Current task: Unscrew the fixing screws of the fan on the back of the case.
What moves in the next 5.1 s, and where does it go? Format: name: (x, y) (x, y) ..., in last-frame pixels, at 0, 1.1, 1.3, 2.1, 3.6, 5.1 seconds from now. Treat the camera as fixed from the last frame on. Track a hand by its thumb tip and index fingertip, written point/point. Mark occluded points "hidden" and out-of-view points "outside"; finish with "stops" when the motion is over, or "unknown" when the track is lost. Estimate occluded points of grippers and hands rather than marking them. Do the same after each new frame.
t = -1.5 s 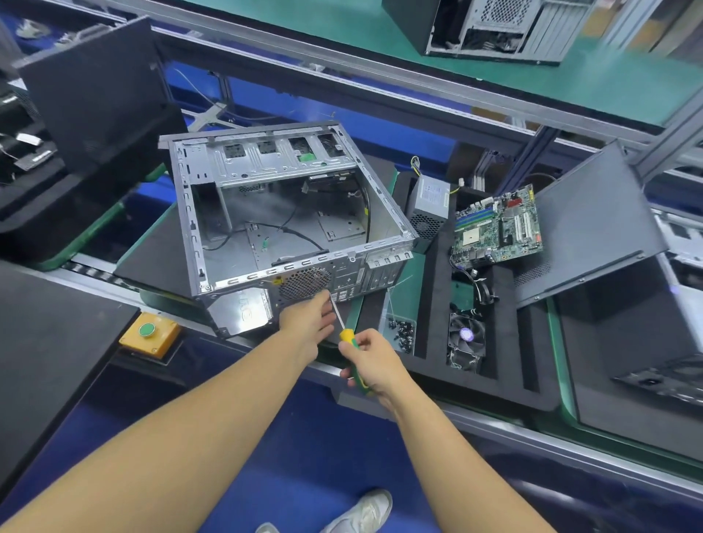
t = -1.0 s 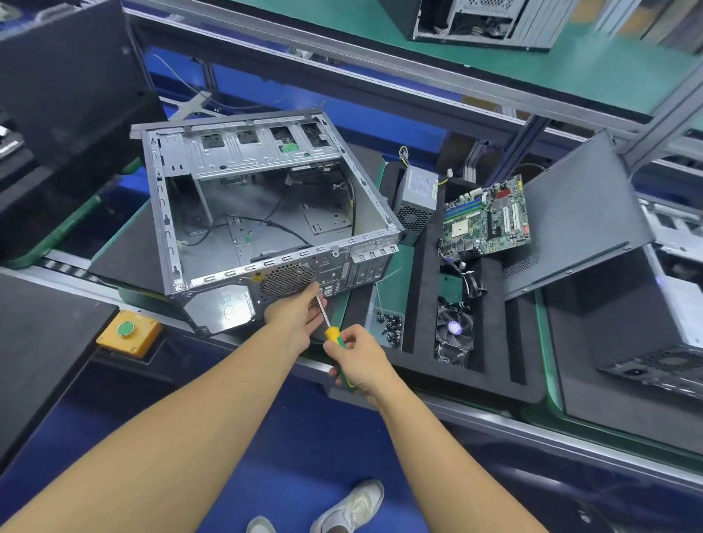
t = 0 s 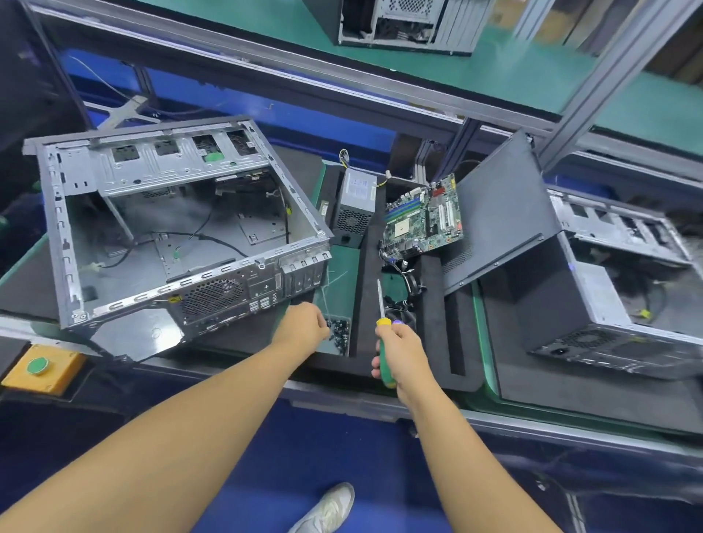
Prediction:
green and yellow screwdriver: (383, 327) (217, 345) (205, 356) (193, 354) (202, 351) (202, 347)
left hand: (322, 328)/(322, 338) (185, 298)/(174, 266) (178, 292)/(172, 267) (178, 291)/(174, 276) (161, 292)/(167, 278) (170, 291)/(169, 269)
right hand: (379, 327)/(379, 338) (217, 346)/(212, 360) (203, 355)/(196, 370) (193, 351)/(186, 367) (193, 346)/(193, 362) (200, 350)/(175, 368)

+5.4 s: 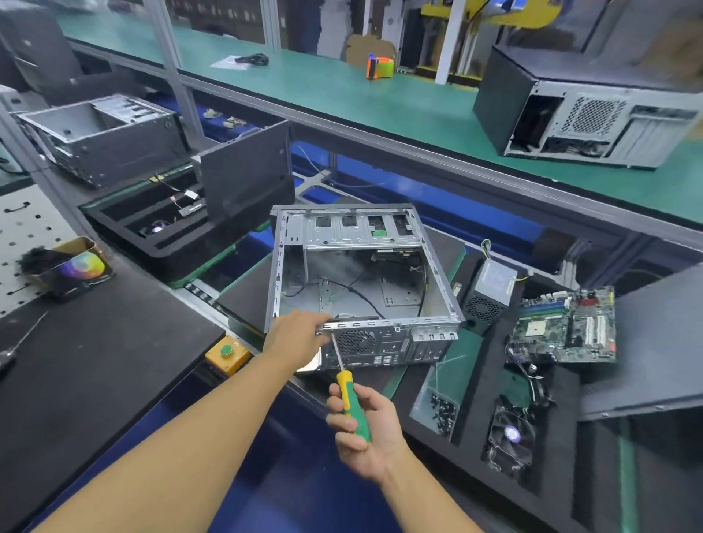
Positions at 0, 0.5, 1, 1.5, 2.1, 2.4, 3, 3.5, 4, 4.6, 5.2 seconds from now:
right hand: (345, 388)/(331, 393) (337, 387)/(315, 405) (342, 394)/(355, 408) (331, 410)/(339, 415) (336, 421)/(348, 412) (338, 384)/(327, 410) (324, 397)/(337, 404) (330, 401)/(342, 404) (337, 409)/(339, 402) (323, 412)/(342, 403) (330, 402)/(344, 389)

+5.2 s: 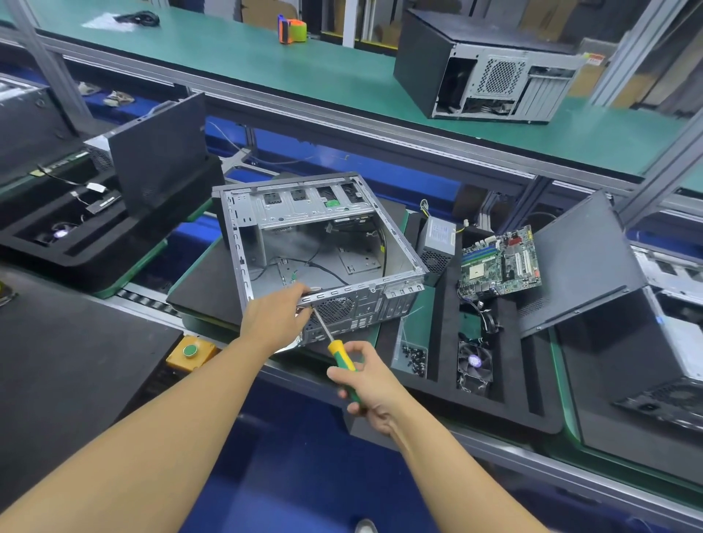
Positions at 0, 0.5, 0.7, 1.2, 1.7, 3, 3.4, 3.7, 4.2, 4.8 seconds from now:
green and yellow screwdriver: (337, 349) (335, 352) (332, 355) (330, 355) (330, 353) (367, 358) (392, 346) (459, 333) (483, 360) (412, 255)
left hand: (309, 303)/(309, 291) (308, 302)/(308, 289) (308, 303)/(309, 282) (309, 306)/(317, 287) (301, 316)/(315, 307) (314, 283)/(305, 287) (329, 273)/(323, 276) (415, 308)/(417, 306) (425, 343)/(424, 334) (421, 261)/(428, 251)
right hand: (328, 368)/(337, 353) (326, 373)/(338, 358) (336, 359)/(329, 362) (334, 370)/(334, 354) (330, 344)/(320, 359) (357, 371)/(358, 357) (383, 357)/(383, 345) (446, 339)/(449, 329) (478, 365)/(475, 361) (411, 264)/(405, 256)

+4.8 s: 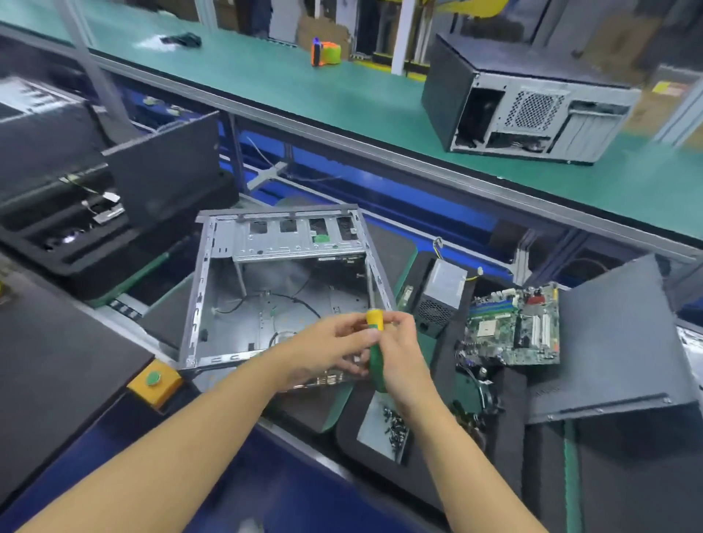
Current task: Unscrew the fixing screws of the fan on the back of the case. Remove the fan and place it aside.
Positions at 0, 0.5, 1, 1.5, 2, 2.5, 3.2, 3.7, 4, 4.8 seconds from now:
green and yellow screwdriver: (375, 323) (266, 275) (281, 298) (326, 257) (406, 240) (424, 275) (420, 282) (409, 279) (409, 278) (410, 251)
black case fan: (333, 331) (333, 331) (323, 346) (324, 292) (497, 284) (446, 311) (442, 321) (416, 323) (415, 327) hidden
left hand: (380, 334)/(394, 321) (275, 266)/(274, 268) (286, 305)/(286, 305) (346, 274)/(340, 272) (434, 249)/(429, 254) (440, 278)/(433, 275) (433, 282)/(426, 278) (425, 272)/(420, 272) (423, 271)/(419, 274) (406, 235)/(413, 238)
right hand: (371, 334)/(370, 321) (315, 292)/(320, 284) (329, 347)/(339, 323) (324, 295)/(329, 280) (507, 282)/(508, 280) (449, 320)/(455, 309) (448, 324)/(453, 315) (431, 335)/(425, 323) (424, 339)/(423, 326) (405, 271)/(406, 259)

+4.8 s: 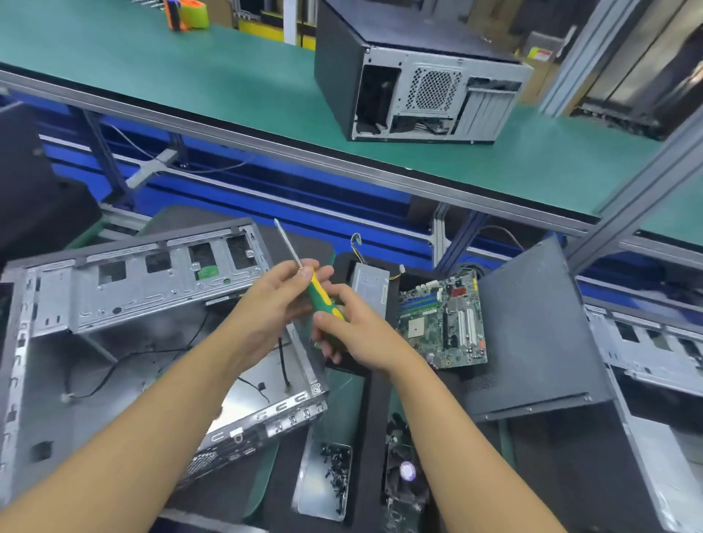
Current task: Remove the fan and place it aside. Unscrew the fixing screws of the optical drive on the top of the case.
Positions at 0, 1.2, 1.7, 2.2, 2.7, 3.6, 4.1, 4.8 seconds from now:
green and yellow screwdriver: (316, 288) (303, 327) (295, 345) (249, 313) (286, 260) (253, 234) (233, 221) (231, 205)
open metal computer case: (154, 352) (162, 359) (168, 346) (140, 295) stops
left hand: (308, 270)/(318, 269) (41, 324)/(52, 268) (136, 290)/(143, 250) (247, 298)/(255, 312) (226, 281)/(232, 281) (241, 274)/(249, 270) (244, 274)/(249, 270) (240, 244)/(248, 242)
right hand: (313, 316)/(314, 296) (287, 349)/(304, 347) (282, 357)/(286, 364) (244, 330)/(251, 310) (302, 243)/(309, 243) (258, 213)/(272, 213) (217, 213)/(244, 209) (206, 189)/(224, 196)

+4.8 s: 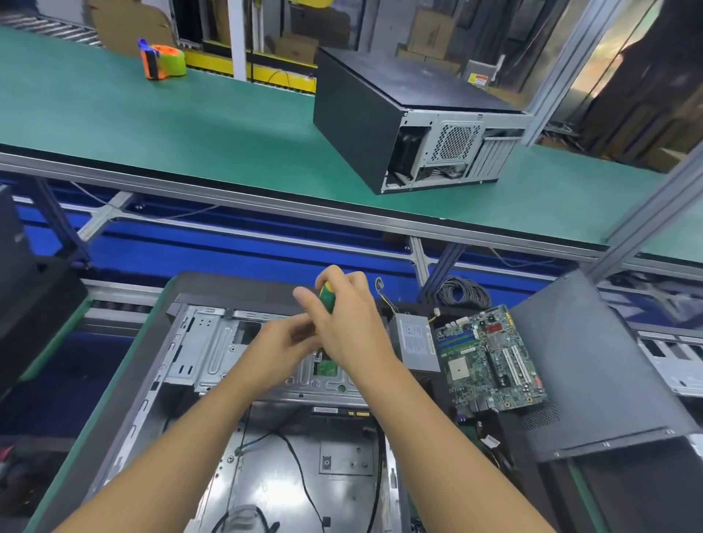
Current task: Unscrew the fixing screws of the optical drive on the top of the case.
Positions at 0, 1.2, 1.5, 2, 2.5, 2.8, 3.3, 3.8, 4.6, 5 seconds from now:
left hand: (327, 335)/(336, 331) (321, 324)/(327, 302) (329, 323)/(334, 311) (321, 329)/(323, 321) (326, 330)/(336, 314) (336, 330)/(320, 326) (327, 334)/(320, 320) (318, 327)/(324, 312) (337, 330)/(326, 316) (324, 331)/(332, 310)
right hand: (298, 288)/(315, 291) (334, 292)/(316, 279) (310, 283)/(324, 267) (321, 309)/(297, 278) (326, 299)/(316, 273) (298, 288)/(315, 276) (305, 296)/(310, 280) (333, 302)/(299, 281) (304, 283)/(311, 270) (343, 303)/(306, 285)

